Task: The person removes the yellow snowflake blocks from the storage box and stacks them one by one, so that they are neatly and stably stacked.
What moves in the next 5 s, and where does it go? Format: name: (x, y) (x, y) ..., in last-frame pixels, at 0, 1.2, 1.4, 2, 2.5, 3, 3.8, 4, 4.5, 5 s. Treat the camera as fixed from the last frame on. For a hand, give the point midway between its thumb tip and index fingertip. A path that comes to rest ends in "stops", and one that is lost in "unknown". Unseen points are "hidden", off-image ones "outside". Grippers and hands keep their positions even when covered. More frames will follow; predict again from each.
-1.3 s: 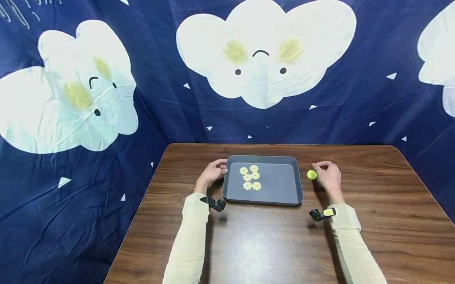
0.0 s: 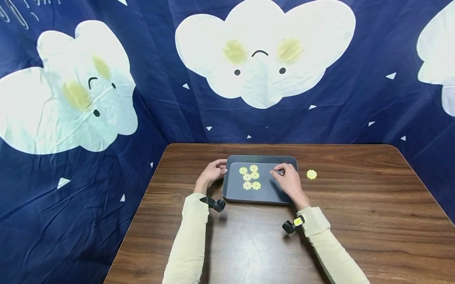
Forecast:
yellow snowflake block: (257, 185) (255, 185) (255, 185) (256, 186) (259, 183) (266, 178) (285, 168) (292, 167) (307, 168) (312, 170)
right hand: (267, 171) (252, 184) (251, 185) (253, 186) (257, 181) (263, 176) (285, 166) (292, 164) (308, 166) (313, 170)

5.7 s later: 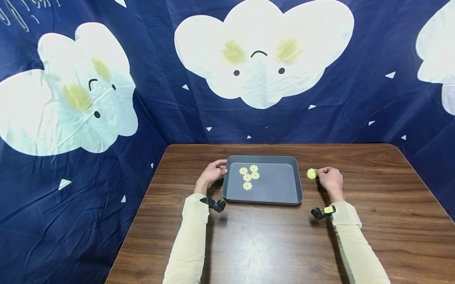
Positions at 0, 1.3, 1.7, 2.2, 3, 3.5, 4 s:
right hand: (313, 172) (304, 163) (286, 163) (265, 170) (245, 181) (243, 185) (243, 187)

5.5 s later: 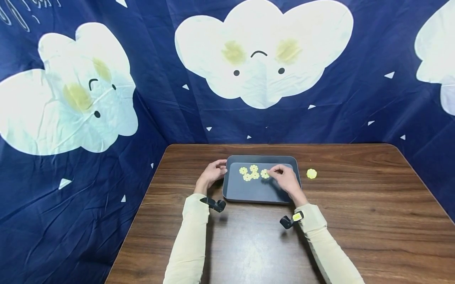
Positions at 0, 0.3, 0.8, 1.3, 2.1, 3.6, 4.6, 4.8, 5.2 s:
yellow snowflake block: (264, 174) (272, 170) (286, 166) (300, 167) (312, 168) (311, 173) hidden hidden (311, 173)
right hand: (262, 173) (270, 169) (286, 165) (301, 166) (313, 169) (315, 170) (293, 162) (286, 162) (271, 165)

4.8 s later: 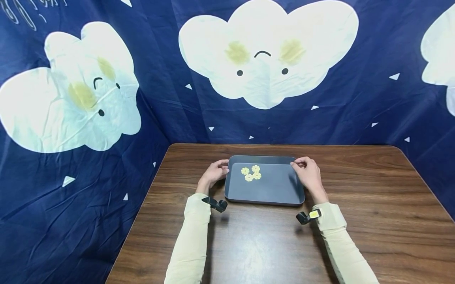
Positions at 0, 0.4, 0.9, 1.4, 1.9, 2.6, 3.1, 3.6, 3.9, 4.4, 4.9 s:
yellow snowflake block: (257, 176) (257, 176) (257, 176) (257, 176) (257, 175) (257, 176) (258, 177) (263, 174) (269, 170) (285, 165) (304, 164)
right hand: (289, 163) (273, 166) (259, 172) (252, 174) (252, 176) (252, 177) (255, 178) (261, 174) (268, 170) (285, 165) (304, 164)

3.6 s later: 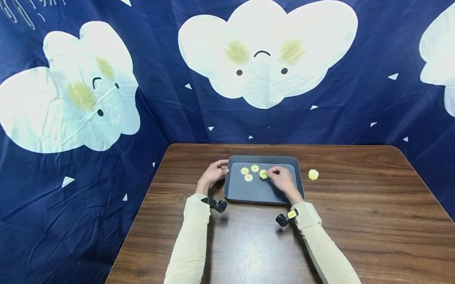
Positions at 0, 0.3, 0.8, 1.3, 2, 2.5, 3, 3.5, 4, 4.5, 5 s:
yellow snowflake block: (263, 174) (268, 170) (285, 165) (303, 164) (314, 170) (314, 172) stops
right hand: (261, 174) (267, 169) (284, 164) (303, 164) (314, 170) (315, 172) (316, 173) (315, 169) (299, 165) (272, 167) (255, 172)

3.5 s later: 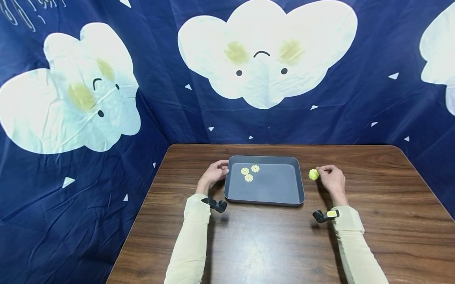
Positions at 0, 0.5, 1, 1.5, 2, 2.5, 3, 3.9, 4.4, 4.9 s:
yellow snowflake block: (249, 177) (249, 177) (249, 177) (249, 177) (249, 177) (248, 178) (249, 178) (256, 178) (264, 173) (279, 166)
right hand: (315, 169) (299, 165) (273, 167) (256, 172) (247, 176) (244, 177) (245, 179) (253, 176) (262, 171) (278, 165)

